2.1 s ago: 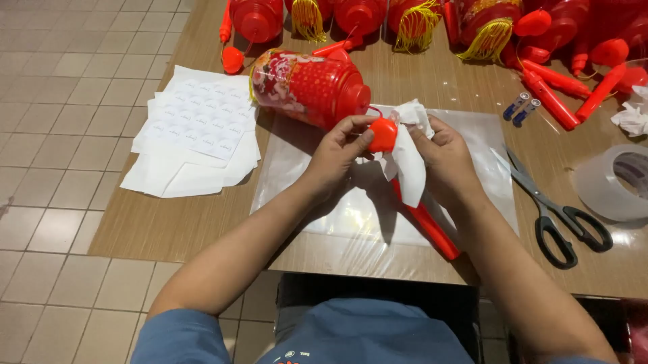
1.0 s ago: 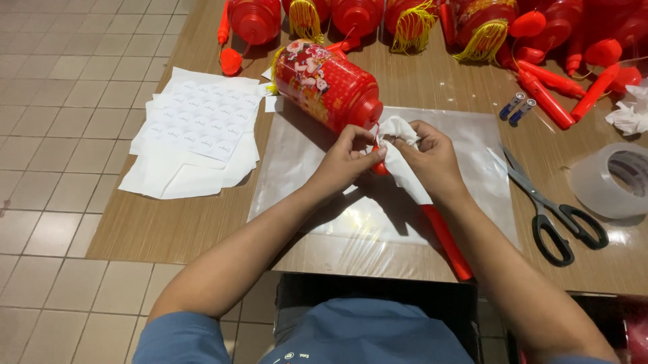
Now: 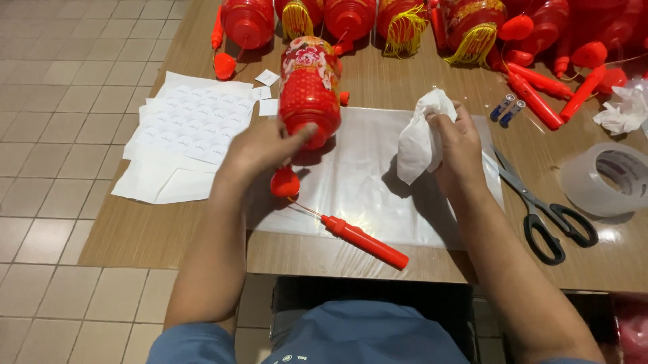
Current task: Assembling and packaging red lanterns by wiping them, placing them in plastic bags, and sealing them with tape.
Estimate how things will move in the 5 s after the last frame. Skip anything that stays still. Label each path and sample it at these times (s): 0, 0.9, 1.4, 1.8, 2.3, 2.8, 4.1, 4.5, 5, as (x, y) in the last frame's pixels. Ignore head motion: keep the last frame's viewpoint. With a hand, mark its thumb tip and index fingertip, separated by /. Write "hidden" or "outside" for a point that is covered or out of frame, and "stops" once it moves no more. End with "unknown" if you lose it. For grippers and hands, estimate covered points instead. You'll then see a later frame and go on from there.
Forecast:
red decorated lantern with heart charm and handle: (310, 91) (387, 119) (392, 117) (385, 139) (391, 120) (398, 142) (408, 139) (407, 148) (410, 142)
white wiping tissue: (423, 133) (390, 125) (381, 121) (421, 95) (387, 116) (417, 108) (398, 148) (423, 148) (399, 127)
left hand: (319, 124)/(295, 151) (348, 129)/(354, 120) (372, 169)/(351, 104) (378, 187)/(360, 117) (385, 180)/(347, 114) (387, 200)/(380, 129) (369, 190)/(373, 120) (372, 196)/(392, 134) (367, 192)/(380, 125)
right hand: (429, 118)/(435, 108) (373, 163)/(368, 135) (358, 162)/(348, 130) (394, 120)/(394, 94) (372, 153)/(359, 123) (396, 124)/(392, 106) (391, 134)/(378, 118) (440, 110)/(442, 102) (388, 129)/(392, 112)

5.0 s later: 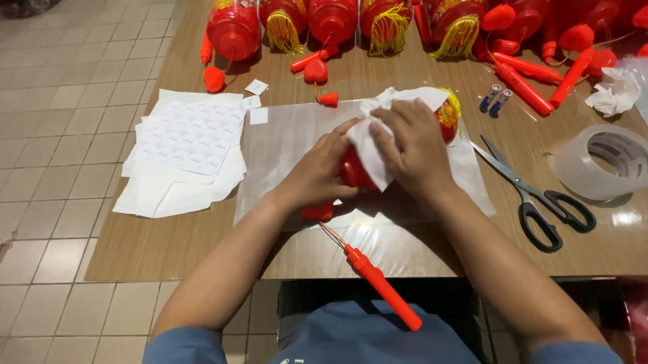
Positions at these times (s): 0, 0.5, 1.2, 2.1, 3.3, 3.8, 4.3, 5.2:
red decorated lantern with heart charm and handle: (395, 140) (401, 140) (392, 139) (390, 148) (377, 128) (366, 120) (363, 117) (384, 139)
white wiping tissue: (383, 126) (382, 132) (386, 140) (406, 117) (383, 109) (382, 122) (416, 118) (393, 101)
left hand: (357, 193)/(364, 126) (372, 203)/(367, 123) (370, 192)/(357, 124) (365, 196)/(374, 141) (373, 178)/(344, 124) (355, 153)/(341, 113) (375, 167)/(335, 108) (363, 188)/(372, 134)
right hand: (372, 129)/(375, 111) (381, 129)/(370, 117) (365, 145)/(380, 108) (411, 113)/(417, 104) (355, 147)/(358, 110) (376, 169)/(370, 123) (431, 101)/(434, 93) (387, 117)/(382, 102)

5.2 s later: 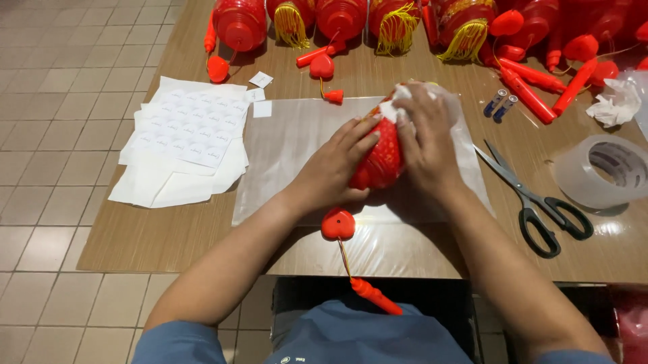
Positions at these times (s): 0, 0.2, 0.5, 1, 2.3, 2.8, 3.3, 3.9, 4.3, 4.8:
red decorated lantern with heart charm and handle: (393, 140) (391, 135) (388, 142) (391, 144) (374, 142) (372, 132) (354, 129) (377, 138) (381, 145) (378, 144)
white wiping tissue: (405, 102) (400, 110) (394, 113) (413, 101) (418, 104) (410, 110) (404, 142) (433, 98) (427, 107) (424, 106)
left hand: (368, 188)/(381, 134) (370, 192)/(385, 149) (391, 194)/(380, 131) (384, 196)/(370, 126) (360, 170)/(340, 133) (376, 175)/(363, 124) (349, 151)/(328, 104) (360, 175)/(353, 111) (365, 173)/(356, 116) (364, 175)/(356, 120)
right hand: (399, 118)/(393, 103) (400, 126)/(392, 104) (391, 130)/(384, 114) (405, 116)/(398, 104) (426, 110)/(416, 97) (412, 121)/(406, 97) (415, 122)/(406, 109) (438, 101)/(429, 85) (425, 109)/(416, 102) (419, 110)/(411, 106)

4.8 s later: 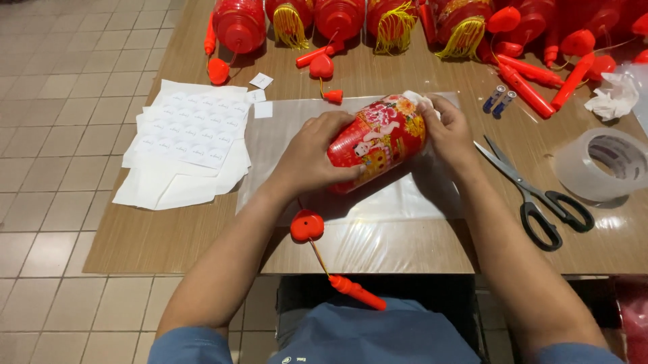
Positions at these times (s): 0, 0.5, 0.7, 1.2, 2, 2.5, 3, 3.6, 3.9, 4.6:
red decorated lantern with heart charm and handle: (377, 142) (379, 142) (379, 142) (375, 142) (371, 142) (371, 132) (362, 121) (365, 148) (381, 165) (343, 107)
white wiping tissue: (421, 103) (424, 118) (429, 103) (425, 123) (426, 128) (458, 101) (389, 103) (388, 116) (388, 122) (435, 58)
left hand: (364, 173)/(354, 119) (369, 168)/(353, 117) (368, 167)/(353, 116) (367, 162)/(350, 116) (364, 161)/(349, 115) (353, 139)/(342, 107) (331, 107)/(353, 117) (371, 209)/(387, 134) (374, 187)/(401, 155) (356, 149)/(314, 86)
right hand: (416, 107)/(408, 103) (414, 103)/(405, 112) (418, 101)/(419, 100) (411, 100)/(403, 108) (412, 101)/(399, 115) (474, 82)/(467, 83) (375, 129)/(372, 94) (400, 111)/(383, 108) (387, 128)/(379, 128) (438, 85)/(456, 71)

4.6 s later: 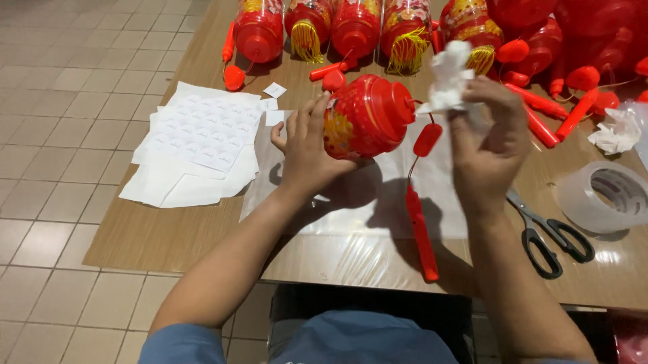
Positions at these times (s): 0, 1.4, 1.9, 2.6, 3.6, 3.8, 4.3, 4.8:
red decorated lantern with heart charm and handle: (354, 119) (356, 110) (340, 109) (348, 120) (349, 108) (353, 126) (351, 117) (340, 115)
white wiping tissue: (451, 81) (417, 117) (448, 104) (412, 104) (454, 98) (436, 101) (430, 125) (397, 107)
left hand: (364, 162)/(328, 98) (369, 159)/(329, 99) (359, 145)/(317, 88) (372, 159)/(336, 96) (362, 145)/(314, 86) (367, 159)/(340, 95) (355, 152)/(327, 92) (348, 152)/(316, 91)
right hand: (451, 106)/(470, 94) (436, 135)/(426, 119) (473, 125)/(471, 106) (424, 121)/(418, 100) (459, 118)/(455, 103) (444, 122)/(441, 107) (448, 123)/(441, 110) (407, 135)/(396, 118)

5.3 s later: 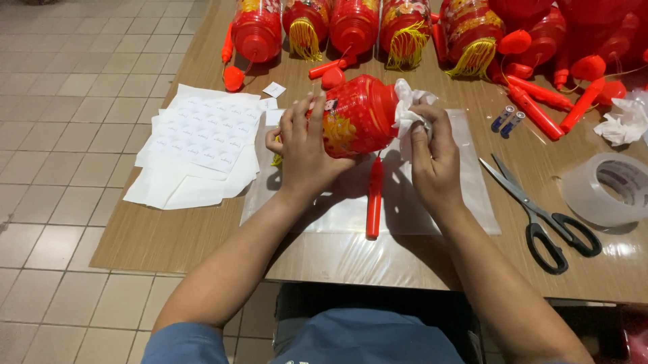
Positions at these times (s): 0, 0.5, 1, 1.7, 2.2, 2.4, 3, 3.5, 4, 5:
red decorated lantern with heart charm and handle: (346, 119) (347, 121) (346, 118) (360, 131) (359, 140) (363, 139) (368, 127) (353, 122) (353, 137) (348, 129)
white wiping tissue: (410, 111) (413, 107) (410, 110) (420, 100) (408, 110) (440, 107) (467, 97) (417, 114) (401, 149) (349, 134)
left hand: (354, 156)/(324, 95) (358, 160)/(327, 98) (356, 158)/(323, 97) (369, 168)/(349, 102) (360, 174)/(353, 107) (361, 174)/(355, 107) (370, 164)/(340, 97) (329, 133)/(341, 96) (323, 126)/(341, 119) (338, 129)/(315, 107)
right hand: (421, 125)/(411, 111) (423, 126)/(414, 111) (423, 128)/(413, 112) (445, 120)/(431, 109) (432, 126)/(421, 117) (466, 116)/(455, 105) (491, 111)/(488, 97) (421, 141)/(417, 111) (393, 123)/(377, 126) (348, 180)/(335, 145)

